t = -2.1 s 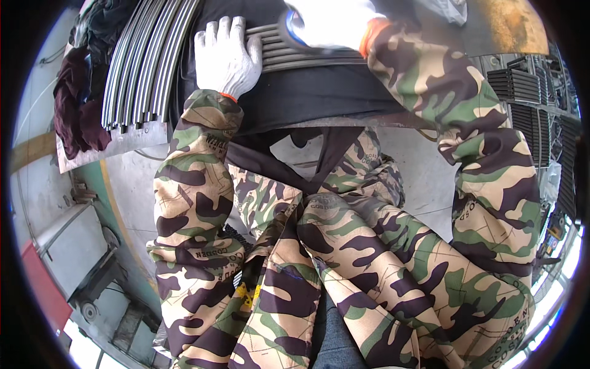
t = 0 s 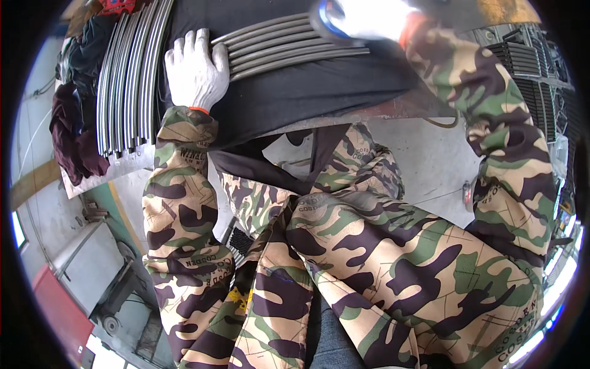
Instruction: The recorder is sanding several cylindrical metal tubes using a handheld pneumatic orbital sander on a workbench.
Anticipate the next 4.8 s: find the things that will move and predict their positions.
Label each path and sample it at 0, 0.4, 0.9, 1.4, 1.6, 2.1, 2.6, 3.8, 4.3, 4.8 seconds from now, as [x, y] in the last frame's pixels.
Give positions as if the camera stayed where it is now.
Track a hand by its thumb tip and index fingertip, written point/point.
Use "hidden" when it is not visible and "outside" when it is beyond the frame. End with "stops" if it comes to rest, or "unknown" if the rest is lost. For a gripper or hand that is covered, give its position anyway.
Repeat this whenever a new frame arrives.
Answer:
blue pneumatic orbital sander: [339, 20] [336, 25] [336, 20] [344, 28] [330, 41] [306, 25] [303, 28] [306, 35] [329, 26] [336, 19]
right hand: [332, 10]/outside [330, 11]/outside [329, 10]/outside [333, 14]/[338, 2] [324, 24]/[327, 11] [297, 17]/[300, 5] [291, 12]/outside [296, 16]/[302, 4] [323, 15]/[329, 3] [328, 8]/outside

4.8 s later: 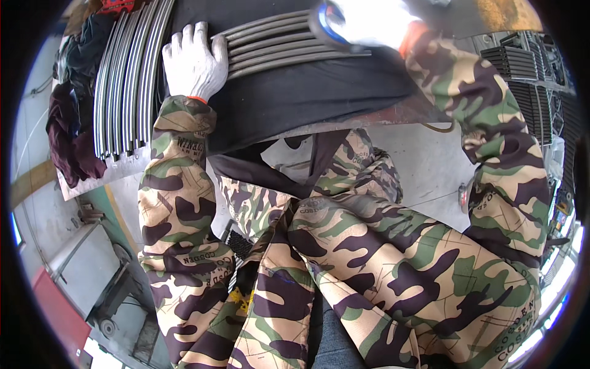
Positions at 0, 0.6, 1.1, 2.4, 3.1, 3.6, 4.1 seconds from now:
blue pneumatic orbital sander: [338, 23] [336, 14] [334, 29] [320, 19] [323, 6] [333, 32] [311, 14]
bunch of steel tubes: [281, 42] [283, 46] [283, 49] [282, 54] [278, 58] [282, 51] [286, 46]
left hand: [216, 37]/[202, 23] [221, 46]/[205, 31] [220, 55]/[205, 37] [227, 50]/[217, 34] [229, 53]/[224, 37] [227, 43]/[210, 26] [230, 38]/[213, 22]
right hand: [331, 12]/[337, 2] [327, 1]/outside [326, 15]/[331, 3] [308, 4]/outside outside [324, 20]/[323, 8] [296, 4]/outside

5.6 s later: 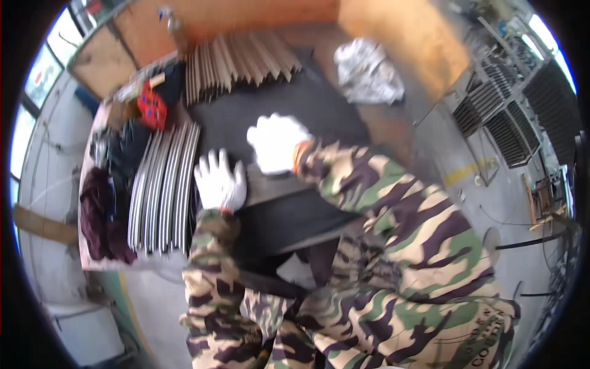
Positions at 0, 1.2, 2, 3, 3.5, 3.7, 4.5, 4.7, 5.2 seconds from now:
blue pneumatic orbital sander: [274, 155] [295, 153] [308, 156] [317, 156] [315, 167] [312, 162] [281, 173] [283, 171] [273, 169]
right hand: [260, 158]/[256, 148] [288, 153]/[282, 140] [300, 154]/[295, 142] [312, 159]/[305, 142] [311, 165]/[302, 150] [306, 162]/[298, 149] [274, 168]/[267, 155] [275, 170]/[268, 156] [268, 168]/[259, 155]

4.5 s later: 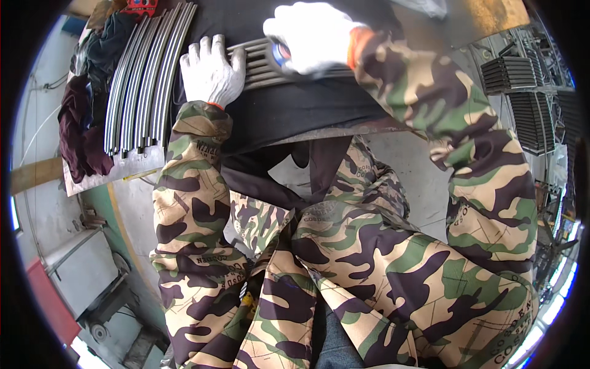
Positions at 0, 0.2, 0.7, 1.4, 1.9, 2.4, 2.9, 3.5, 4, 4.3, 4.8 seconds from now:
blue pneumatic orbital sander: [295, 54] [297, 51] [285, 49] [341, 41] [345, 47] [347, 52] [342, 51] [346, 44] [349, 48] [344, 51] [344, 38]
left hand: [238, 50]/[223, 37] [237, 50]/[222, 38] [234, 51]/[220, 38] [233, 52]/[220, 39] [232, 56]/[221, 43] [228, 56]/[215, 42] [226, 49]/[215, 35] [229, 56]/[215, 40] [231, 60]/[218, 43] [230, 64]/[216, 47] [234, 55]/[222, 39]
right hand: [287, 46]/[279, 31] [287, 48]/[280, 33] [279, 45]/[269, 31] [333, 38]/[333, 25] [342, 41]/[340, 29] [347, 49]/[346, 35] [340, 43]/[338, 30] [340, 40]/[341, 28] [343, 42]/[344, 30] [338, 44]/[330, 30] [334, 39]/[333, 25]

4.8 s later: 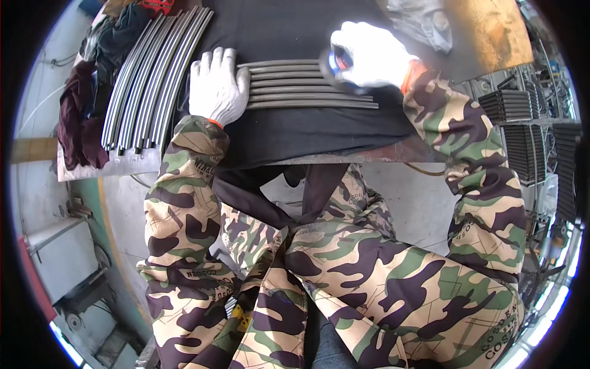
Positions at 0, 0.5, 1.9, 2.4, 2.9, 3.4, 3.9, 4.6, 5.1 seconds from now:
blue pneumatic orbital sander: [350, 66] [336, 63] [305, 77] [344, 67] [337, 68] [306, 78] [302, 67] [303, 70] [289, 82]
bunch of steel tubes: [297, 84] [291, 92] [287, 93] [294, 91] [293, 91] [294, 98] [292, 97] [292, 95] [288, 103]
left hand: [241, 69]/[231, 51] [242, 81]/[230, 61] [245, 79]/[234, 59] [243, 81]/[233, 60] [240, 74]/[227, 55] [252, 71]/[241, 54] [246, 81]/[233, 64] [243, 75]/[233, 59] [241, 73]/[232, 59]
right hand: [341, 66]/[341, 53] [329, 66]/[330, 52] [301, 74]/[296, 59] [337, 67]/[337, 55] [330, 65]/[333, 52] [300, 67]/[305, 52] [294, 65]/[296, 51] [293, 63]/[293, 51] [280, 67]/[283, 57]

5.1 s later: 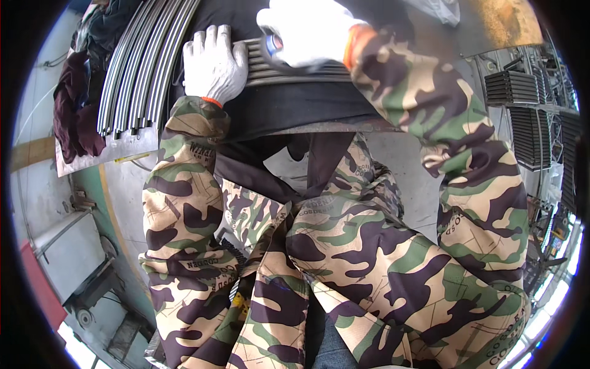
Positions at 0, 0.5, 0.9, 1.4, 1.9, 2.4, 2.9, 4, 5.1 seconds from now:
blue pneumatic orbital sander: [289, 47] [316, 35] [343, 40] [349, 41] [337, 47] [322, 37] [304, 28] [297, 29] [314, 22]
left hand: [239, 43]/[228, 29] [236, 49]/[223, 30] [232, 65]/[219, 43] [232, 58]/[220, 37] [232, 62]/[220, 40] [240, 56]/[228, 36] [232, 54]/[218, 36] [218, 48]/[220, 36] [218, 42]/[219, 34]
right hand: [279, 31]/[281, 22] [304, 25]/[308, 15] [335, 31]/[338, 20] [340, 33]/[342, 21] [330, 39]/[332, 26] [311, 31]/[313, 20] [295, 17]/[295, 8] [287, 17]/[285, 9] [306, 9]/[303, 2]

